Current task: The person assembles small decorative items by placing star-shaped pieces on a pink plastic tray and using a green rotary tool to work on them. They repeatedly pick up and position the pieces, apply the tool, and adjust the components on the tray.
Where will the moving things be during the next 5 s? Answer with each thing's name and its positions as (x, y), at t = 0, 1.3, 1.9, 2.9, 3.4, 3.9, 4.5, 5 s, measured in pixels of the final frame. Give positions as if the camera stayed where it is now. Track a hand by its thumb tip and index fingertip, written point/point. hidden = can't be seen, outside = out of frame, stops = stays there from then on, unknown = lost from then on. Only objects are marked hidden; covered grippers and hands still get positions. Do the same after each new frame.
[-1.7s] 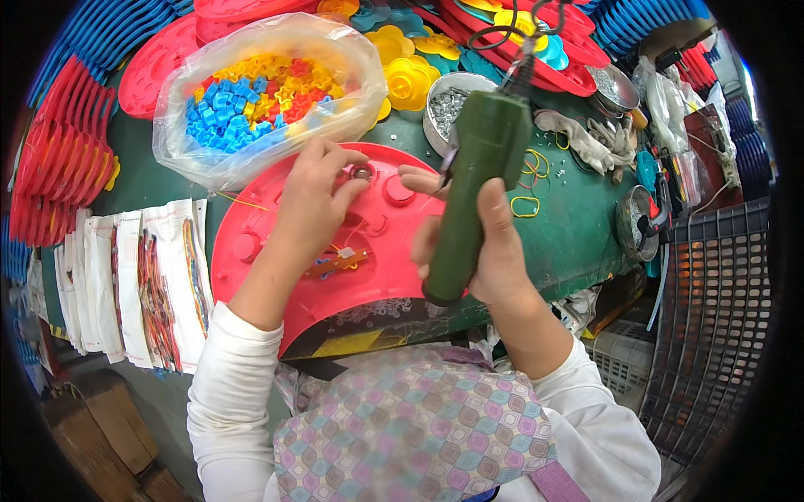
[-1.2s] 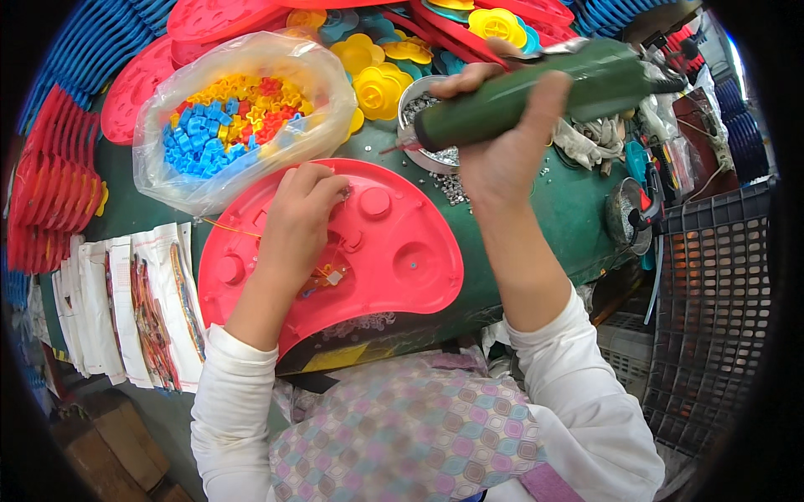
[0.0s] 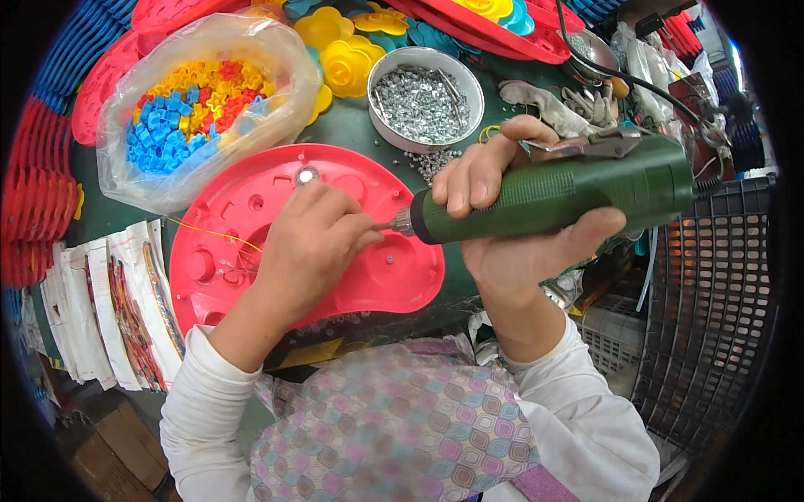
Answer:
green electric screwdriver: (546, 192) (531, 258) (541, 193) (420, 225) (218, 382) (192, 359) (170, 314) (206, 292)
left hand: (370, 243)/(366, 228) (385, 290)/(366, 268) (388, 286)/(381, 266) (292, 282)/(284, 266) (247, 332)/(232, 326) (219, 326)/(188, 307) (223, 322)/(200, 300) (221, 321)/(199, 299)
right hand: (644, 234)/(511, 106) (569, 330)/(458, 204) (628, 249)/(472, 146) (650, 273)/(321, 102) (358, 492)/(159, 311) (185, 415)/(174, 281) (157, 364)/(173, 285) (192, 337)/(183, 258)

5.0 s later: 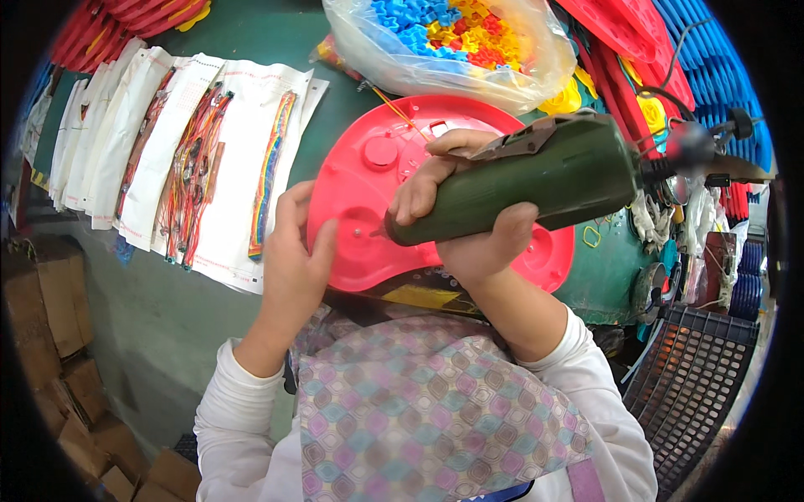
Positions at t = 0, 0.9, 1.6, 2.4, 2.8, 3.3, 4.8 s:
green electric screwdriver: (515, 183) (671, 206) (680, 218) (669, 176) (656, 169) (657, 161) (658, 160)
pink plastic tray with wiring: (437, 195) (453, 204) stops
left hand: (330, 221)/(315, 186) (577, 146)/(583, 139) (565, 168)/(574, 159) (502, 160)/(506, 151) (488, 163)/(495, 151) (489, 164)/(493, 152) (500, 167)/(519, 144)
right hand: (540, 213)/(418, 134) (688, 217)/(662, 166) (704, 260)/(685, 171) (696, 209)/(628, 116) (680, 191)/(612, 115) (680, 181)/(608, 109) (696, 204)/(617, 100)

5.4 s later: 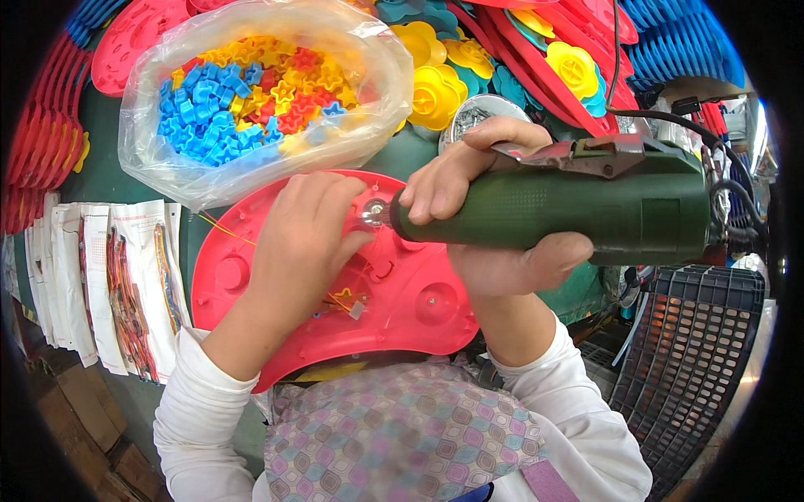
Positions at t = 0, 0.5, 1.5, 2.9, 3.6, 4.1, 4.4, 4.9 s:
green electric screwdriver: (550, 205) (535, 187) (607, 224) (571, 204) stops
left hand: (360, 231)/(359, 199) (353, 226)/(346, 213) (300, 232)/(308, 217) (283, 261)/(278, 248) (290, 263)/(271, 245) (293, 263)/(271, 238) (291, 262)/(284, 249) (308, 248)/(299, 227)
right hand: (607, 258)/(453, 121) (582, 225)/(445, 118) (624, 212)/(605, 193) (312, 247)/(284, 236) (314, 244)/(297, 239) (304, 232)/(296, 228) (332, 209)/(330, 201) (341, 212)/(337, 203)

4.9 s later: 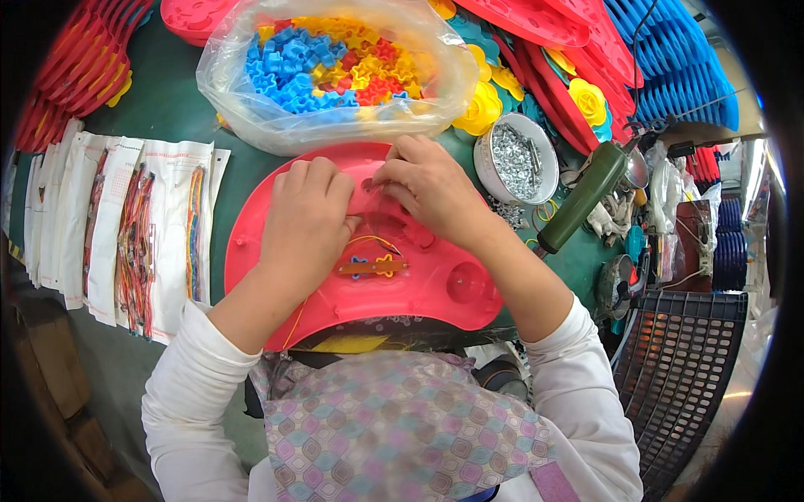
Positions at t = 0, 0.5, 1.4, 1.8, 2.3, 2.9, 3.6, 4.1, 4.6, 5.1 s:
left hand: (347, 218)/(348, 194) (354, 208)/(353, 192) (350, 198)/(350, 184) (355, 194)/(357, 176) (352, 198)/(355, 184) (354, 212)/(357, 200) (342, 202)/(346, 182) (318, 187)/(330, 172) unknown
right hand: (385, 190)/(383, 180) (379, 193)/(375, 182) (380, 196)/(377, 180) (376, 193)/(373, 177) (379, 194)/(374, 181) (379, 213)/(376, 202) (379, 206)/(379, 193) (373, 192)/(375, 181) (373, 187)/(375, 182) (387, 201)/(379, 191)

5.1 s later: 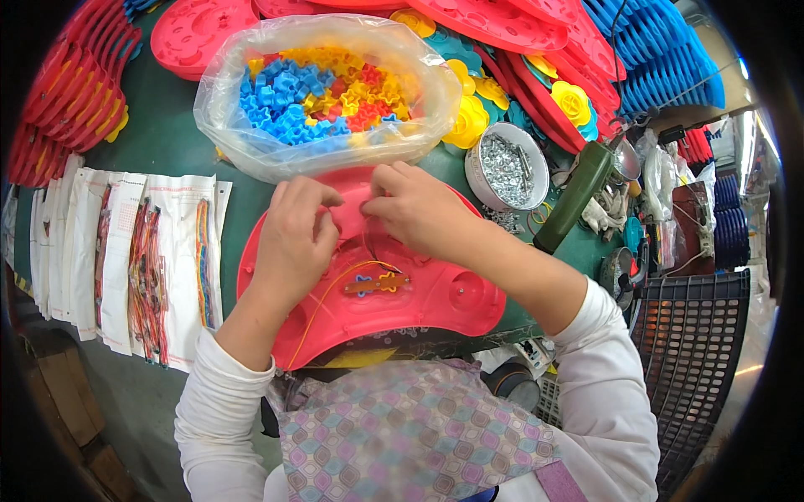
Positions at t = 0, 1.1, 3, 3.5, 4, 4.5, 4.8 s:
pink plastic tray with wiring: (372, 254) (356, 258) hidden hidden hidden hidden hidden
yellow plastic flower: (466, 122) (466, 122) (462, 124) (313, 286) (291, 278) stops
teal plastic flower: hidden hidden (456, 56) (456, 56) (432, 53) (474, 254) (451, 272)
left hand: (322, 217)/(331, 202) (234, 306)/(234, 282) unknown
right hand: (383, 220)/(374, 211) (400, 235)/(409, 224) (457, 141)/(470, 106) (320, 299)/(310, 255) (438, 51)/(455, 49) (495, 248)/(486, 225) (463, 272)/(456, 245)

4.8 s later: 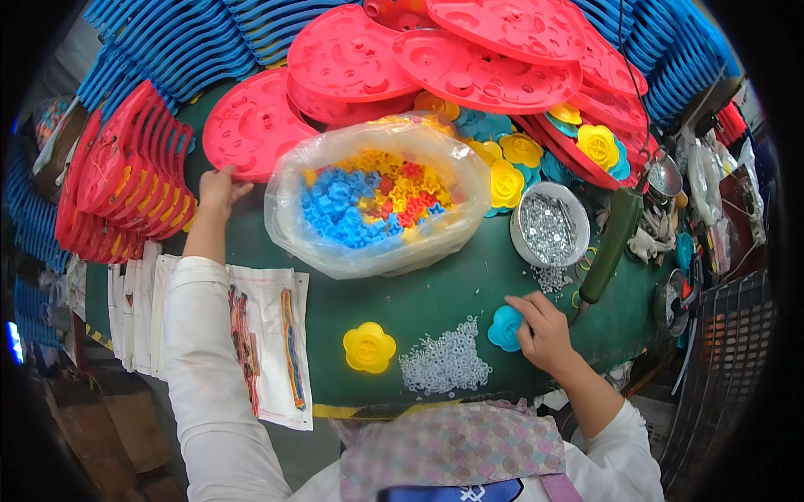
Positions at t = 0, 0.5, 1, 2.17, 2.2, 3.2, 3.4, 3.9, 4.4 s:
pink plastic tray: (258, 125) (196, 179) (446, 275) (449, 292) (450, 292) (420, 318) (425, 327) stops
left hand: (229, 160)/(231, 163) (144, 232)/(154, 212) (316, 346)/(310, 304) (359, 340)/(341, 313) (361, 337)/(343, 312) (331, 358)/(301, 322) (339, 302)/(328, 277) (372, 226)/(369, 211) (408, 348)/(411, 336)
right hand: (521, 326)/(512, 303) (525, 306)/(516, 277) (549, 308)/(546, 252) (533, 313)/(543, 273) (535, 313)/(545, 274) (503, 315)/(508, 252) (484, 262)/(487, 235) (397, 184)/(390, 176) (441, 345)/(436, 331)

